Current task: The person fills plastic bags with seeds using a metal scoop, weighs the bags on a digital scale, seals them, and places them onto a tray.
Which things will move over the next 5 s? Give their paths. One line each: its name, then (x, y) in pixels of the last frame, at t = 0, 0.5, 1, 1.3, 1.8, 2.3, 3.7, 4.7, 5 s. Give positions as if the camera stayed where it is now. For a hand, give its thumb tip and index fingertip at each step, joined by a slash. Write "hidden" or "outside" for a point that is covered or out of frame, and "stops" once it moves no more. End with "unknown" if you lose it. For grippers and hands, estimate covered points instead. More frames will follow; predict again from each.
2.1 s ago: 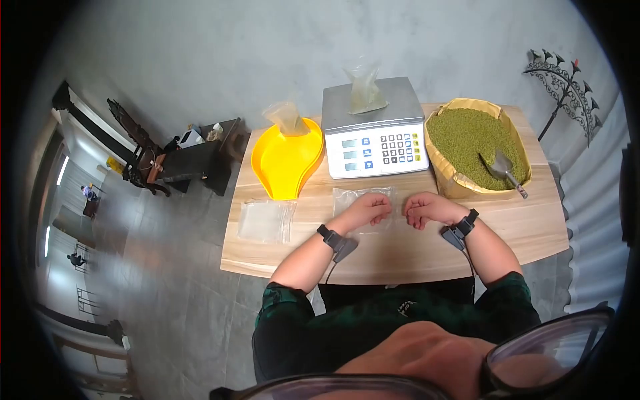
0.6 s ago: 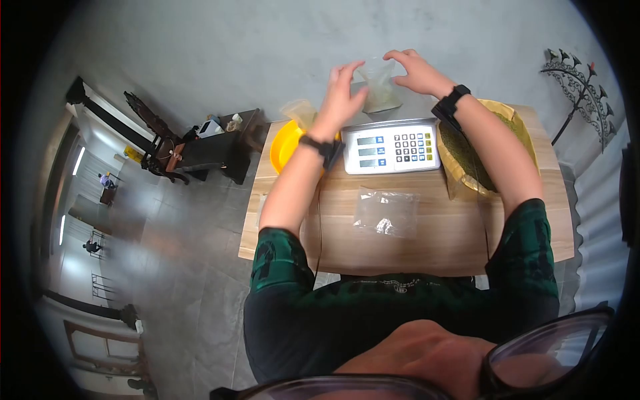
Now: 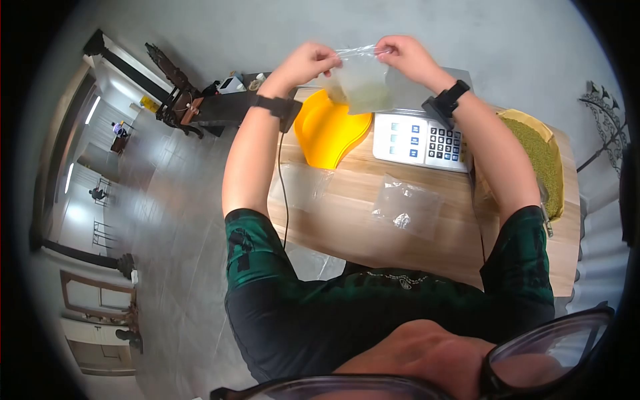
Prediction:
clear plastic bag of green seeds: (362, 82) (327, 102) (330, 97) stops
clear plastic zip bag: (406, 206) (406, 206) (406, 206) (411, 210) (419, 215) (426, 236) (446, 216) (437, 202) (439, 203)
metal scoop: (545, 208) (545, 208) (545, 208) (545, 208) (545, 208) (545, 208) (545, 208) (537, 184) (541, 189)
left hand: (340, 64)/(338, 67) (310, 96)/(311, 94) (381, 227)/(394, 204) (415, 232)/(438, 212) (428, 216)/(431, 204) (436, 227)/(438, 219) (440, 236)/(456, 192) (438, 222)/(427, 196) (437, 223)/(429, 198)
right hand: (380, 57)/(378, 53) (342, 94)/(338, 90) (392, 200)/(384, 188) (446, 265)/(445, 259) (453, 224)/(447, 212) (451, 233)/(445, 229) (468, 230)/(455, 210) (540, 196)/(544, 199) (542, 215)/(543, 218)

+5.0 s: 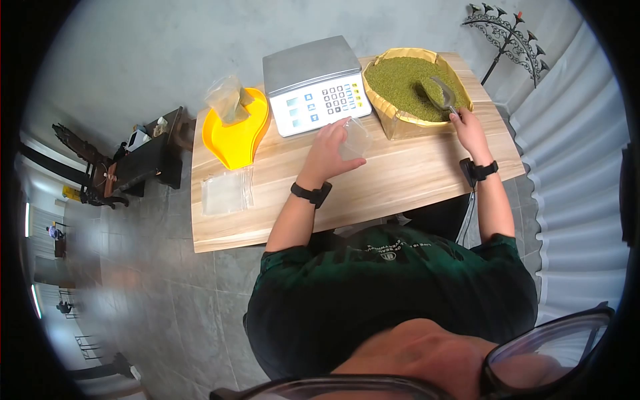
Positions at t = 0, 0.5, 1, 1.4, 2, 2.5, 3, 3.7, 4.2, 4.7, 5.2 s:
clear plastic zip bag: (351, 140) (353, 141) (345, 150) (336, 148) (348, 144) (348, 146) (344, 141) stops
metal scoop: (442, 96) (429, 102) (383, 147) (370, 138) (396, 134) (430, 98) (430, 100) (438, 93) (376, 145) (362, 136) (366, 133)
left hand: (360, 160)/(341, 142) (364, 162)/(348, 138) (363, 168)/(358, 133) (361, 167)/(353, 133) (355, 156)/(344, 139) (340, 143)/(331, 145) (342, 135)/(341, 146) (338, 134)/(338, 149) (338, 135)/(336, 145) stops
right hand: (452, 114)/(456, 117) (442, 127)/(444, 132) (409, 152)/(412, 149) (398, 137)/(402, 132) (428, 136)/(431, 135) (439, 102)/(446, 104) (443, 111)/(449, 113) (449, 117)/(450, 120) (404, 154)/(406, 153) (388, 133)/(393, 127) (396, 137)/(401, 131)

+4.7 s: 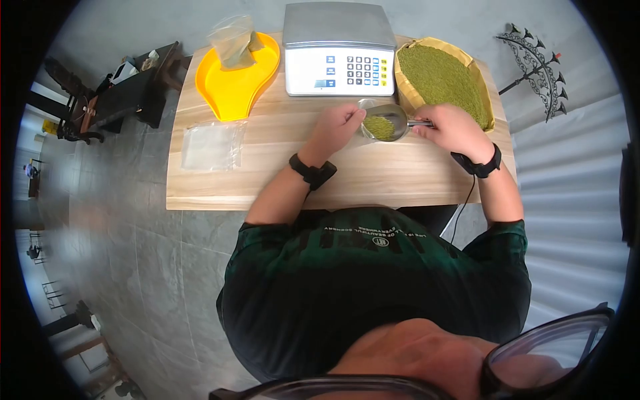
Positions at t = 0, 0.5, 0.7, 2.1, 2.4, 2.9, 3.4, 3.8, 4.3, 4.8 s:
metal scoop: (388, 123) (392, 120) (435, 108) (469, 100) (475, 100) (405, 125) (389, 124) (395, 122) (453, 106) (449, 97)
right hand: (417, 129)/(423, 124) (423, 134)/(428, 129) (460, 127)/(461, 130) (471, 126)/(470, 129) (478, 128)/(476, 129) (431, 145)/(429, 142) (419, 129)/(421, 122) (430, 133)/(431, 129) (470, 118)/(474, 120) (458, 111)/(463, 116)

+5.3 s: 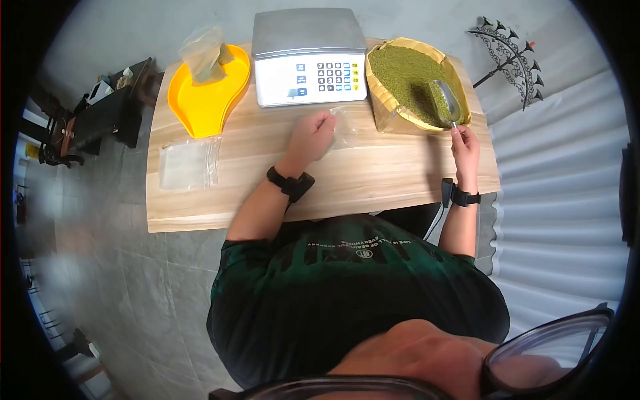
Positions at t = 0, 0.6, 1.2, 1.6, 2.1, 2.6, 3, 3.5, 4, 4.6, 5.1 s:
metal scoop: (446, 104) (412, 113) (361, 128) (371, 123) (434, 102) (438, 94) (449, 97) (410, 108) (359, 130) (388, 117) (430, 107)
right hand: (453, 129)/(451, 129) (430, 141)/(428, 137) (390, 132)/(395, 125) (407, 132)/(408, 128) (447, 111)/(451, 112) (446, 111)/(447, 114) (455, 123)/(453, 123) (426, 138)/(424, 135) (388, 137)/(391, 130) (421, 129)/(423, 124) (446, 122)/(451, 117)

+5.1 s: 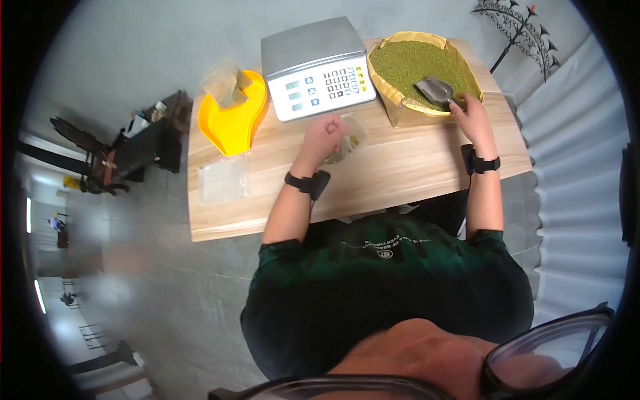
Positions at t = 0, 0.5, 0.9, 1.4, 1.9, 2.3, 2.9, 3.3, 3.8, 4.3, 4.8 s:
clear plastic zip bag: (346, 139) (344, 138) (336, 142) (338, 117) (302, 13) (303, 27) stops
left hand: (343, 125)/(341, 133) (343, 144)/(339, 143) (311, 156)/(315, 147) (312, 109)/(303, 106) (277, 3)/(273, 1) (281, 22)/(267, 12) (326, 109)/(328, 114) (327, 114)/(334, 125) stops
right hand: (454, 104)/(459, 99) (357, 123)/(355, 119) (353, 117)/(345, 122) (359, 83)/(361, 94) outside (309, 12)/(314, 11) (329, 108)/(321, 115) (330, 113)/(327, 124) (332, 110)/(324, 118) (328, 110)/(324, 120) (333, 110)/(330, 126)

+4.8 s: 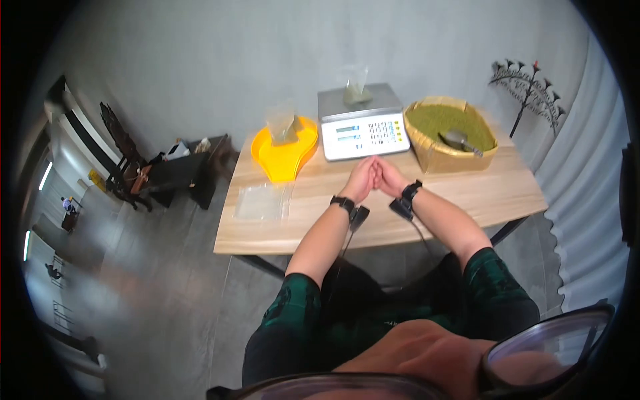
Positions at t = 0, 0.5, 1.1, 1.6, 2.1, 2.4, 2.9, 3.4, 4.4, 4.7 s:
clear plastic zip bag: (355, 86) (355, 86) (355, 86) (355, 86) (355, 86) (355, 86) (355, 86) (347, 85) (280, 128) (279, 128)
left hand: (371, 155)/(376, 164) (371, 156)/(375, 165) (372, 157)/(376, 168) (372, 158)/(377, 169) (374, 160)/(376, 170) (374, 162)/(378, 166) (352, 96)/(332, 87) (327, 74)/(325, 75) (267, 131)/(259, 129) (274, 178)/(265, 179)
right hand: (375, 155)/(371, 167) (373, 156)/(366, 165) (373, 157)/(374, 169) (374, 157)/(373, 167) (373, 157)/(369, 165) (372, 158)/(366, 165) (372, 157)/(363, 163) (373, 159)/(365, 165) (370, 167)/(360, 172) (368, 168)/(358, 174)

